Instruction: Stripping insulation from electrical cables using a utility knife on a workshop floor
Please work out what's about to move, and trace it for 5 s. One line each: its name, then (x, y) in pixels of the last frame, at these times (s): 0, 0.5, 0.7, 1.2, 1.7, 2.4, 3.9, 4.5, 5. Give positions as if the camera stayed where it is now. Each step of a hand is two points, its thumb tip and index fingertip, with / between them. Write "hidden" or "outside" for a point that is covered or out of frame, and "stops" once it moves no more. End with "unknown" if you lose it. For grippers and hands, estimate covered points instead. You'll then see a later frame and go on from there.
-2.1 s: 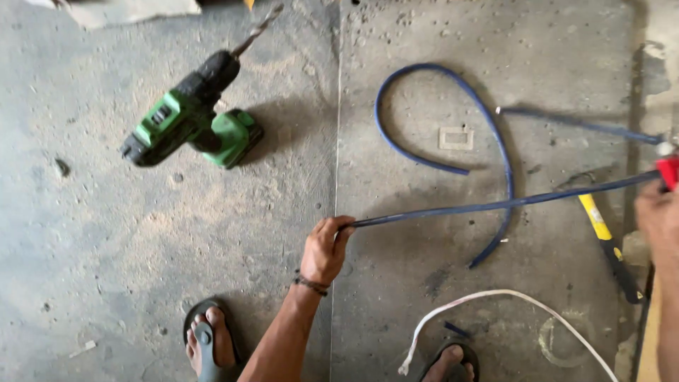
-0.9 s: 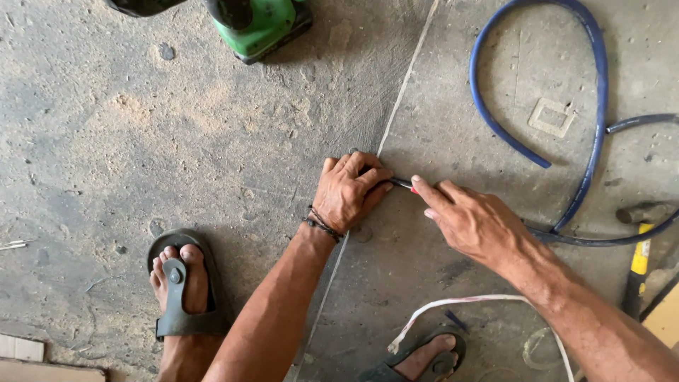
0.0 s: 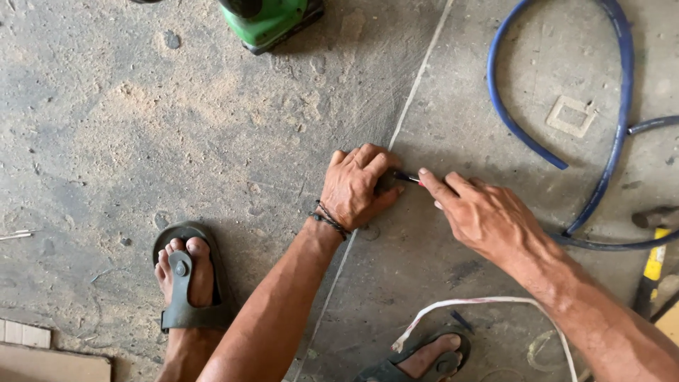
dark blue electrical cable: (599, 246) (586, 244) (584, 244) (592, 247) (609, 250) outside outside outside outside
red utility knife: (423, 184) (422, 192) (423, 193) (424, 195) (436, 196) (540, 181) stops
left hand: (402, 191)/(397, 167) (394, 191)/(393, 180) (395, 189)/(395, 182) (398, 189)/(395, 181) (399, 190)/(398, 177) (583, 242)/(583, 206) outside outside outside
right hand: (450, 202)/(429, 177) (447, 212)/(424, 181) (445, 215)/(426, 182) (448, 213)/(428, 182) (460, 217)/(441, 186) (591, 235)/(593, 214) outside outside outside

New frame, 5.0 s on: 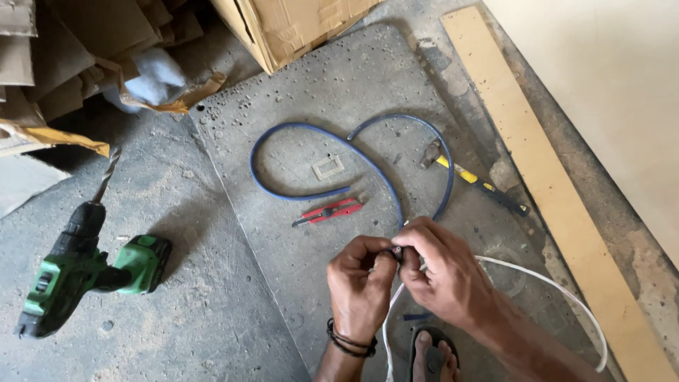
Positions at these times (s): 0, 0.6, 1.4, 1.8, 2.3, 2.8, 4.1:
dark blue electrical cable: (451, 180) (450, 183) (452, 186) (448, 181) (418, 189) (409, 179) (415, 173)
red utility knife: (329, 212) (329, 212) (329, 212) (329, 212) (329, 212) (329, 212) (321, 235)
left hand: (388, 258)/(395, 249) (394, 253)/(398, 250) (378, 258)/(389, 253) (330, 252)/(336, 246) (314, 280)/(300, 271) (302, 282)/(292, 266) (284, 249)/(286, 252)
right hand: (408, 252)/(397, 243) (412, 258)/(410, 255) (403, 254)/(400, 259) (367, 266)/(367, 248) (349, 260)/(343, 261) (325, 267)/(319, 265) (348, 238)/(318, 227)

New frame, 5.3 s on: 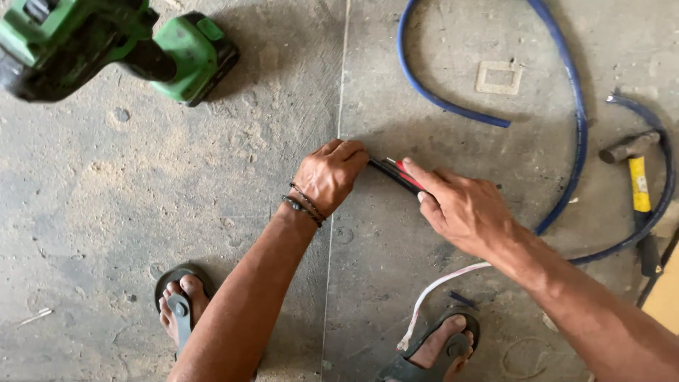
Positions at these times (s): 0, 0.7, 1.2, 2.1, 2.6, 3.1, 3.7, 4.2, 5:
dark blue electrical cable: (605, 253) (579, 254) (572, 258) (568, 257) (560, 259) (554, 260) (548, 264) (540, 264) (537, 263)
red utility knife: (410, 176) (386, 166) (383, 166) (381, 165) (383, 170) (389, 176) (400, 183) (407, 191) (422, 205)
right hand: (428, 199)/(402, 160) (413, 190)/(388, 159) (411, 191)/(384, 160) (409, 193)/(383, 163) (414, 201)/(386, 166) (422, 209)/(393, 172) (432, 217)/(409, 180) (435, 223)/(415, 187) (450, 238)/(429, 203)

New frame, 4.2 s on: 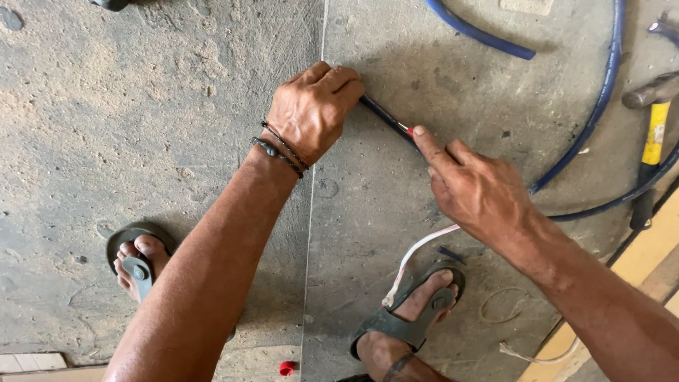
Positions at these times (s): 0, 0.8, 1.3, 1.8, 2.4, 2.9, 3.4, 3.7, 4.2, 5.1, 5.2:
dark blue electrical cable: (562, 218) (558, 217) (554, 216) (555, 214) (560, 216) (562, 213) (552, 211) (549, 212) (554, 192) (426, 149) (427, 151)
red utility knife: (413, 133) (427, 150) (434, 157) (444, 164) (450, 173) (447, 175) (454, 183) (463, 189) (448, 162) (435, 154) (439, 156)
left hand: (346, 88)/(356, 86) (344, 87)/(355, 86) (344, 86)/(355, 85) (344, 83)/(353, 83) (350, 84)/(357, 87) (422, 162)/(427, 155) (420, 163)/(427, 154) (420, 164)/(428, 154) (401, 135)/(405, 121) (401, 137)/(406, 126) (401, 136)/(406, 127)
right hand: (441, 171)/(422, 128) (455, 187)/(436, 147) (461, 195)/(447, 155) (465, 202)/(454, 162) (475, 208)/(462, 170) (476, 213)/(458, 170) (485, 221)/(467, 180) (490, 229)/(475, 187) (478, 197)/(457, 160) (471, 187)/(445, 151) (474, 189)/(449, 152)

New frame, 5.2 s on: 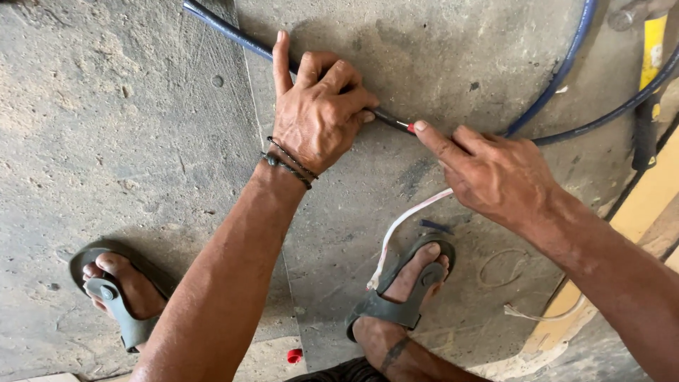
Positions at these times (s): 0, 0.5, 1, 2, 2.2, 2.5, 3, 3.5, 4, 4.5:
dark blue electrical cable: (398, 124) (416, 132) (389, 119) (378, 119) (377, 118) (375, 117) (304, 105) (292, 100) (291, 100) (242, 75)
red utility knife: (413, 128) (436, 139) (414, 128) (410, 129) (422, 132) (435, 135) (362, 125) (373, 123) (402, 131) (373, 116)
left hand: (368, 112)/(371, 100) (369, 112)/(369, 100) (336, 87)/(333, 73) (362, 118)/(363, 103) (362, 118)/(363, 103) (361, 116)/(360, 103) (288, 91)/(291, 86) (334, 118)/(332, 104) (335, 115)/(333, 104) (285, 88)/(279, 74)
right hand: (455, 159)/(422, 123) (475, 170)/(444, 133) (457, 153)/(423, 122) (460, 157)/(419, 124) (472, 159)/(431, 127) (479, 159)/(443, 130) (412, 149)/(369, 116) (428, 149)/(383, 116) (457, 156)/(411, 122) (429, 139)/(382, 107)

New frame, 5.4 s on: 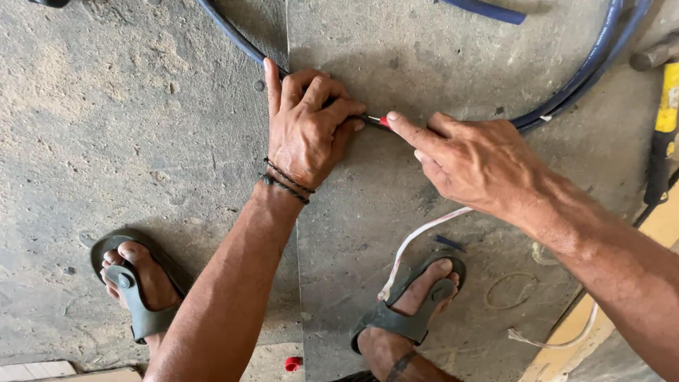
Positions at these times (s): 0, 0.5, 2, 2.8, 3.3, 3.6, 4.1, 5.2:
dark blue electrical cable: (271, 66) (263, 61) (241, 51) (261, 58) (261, 57) (259, 55) (230, 46) (249, 56)
red utility knife: (386, 122) (384, 122) (421, 134) (401, 127) (429, 139) (443, 143) (393, 123) (443, 134)
left hand: (358, 121)/(359, 106) (359, 123)/(360, 108) (347, 105)/(343, 92) (366, 118)/(368, 107) (370, 119)/(368, 105) (366, 119)/(365, 106) (342, 106)/(349, 93) (366, 120)/(366, 107)
right hand: (429, 152)/(395, 114) (429, 151)/(394, 116) (465, 164)/(431, 126) (446, 159)/(412, 120) (478, 167)/(439, 131) (493, 166)/(453, 136) (437, 153)/(403, 117) (493, 153)/(449, 125)

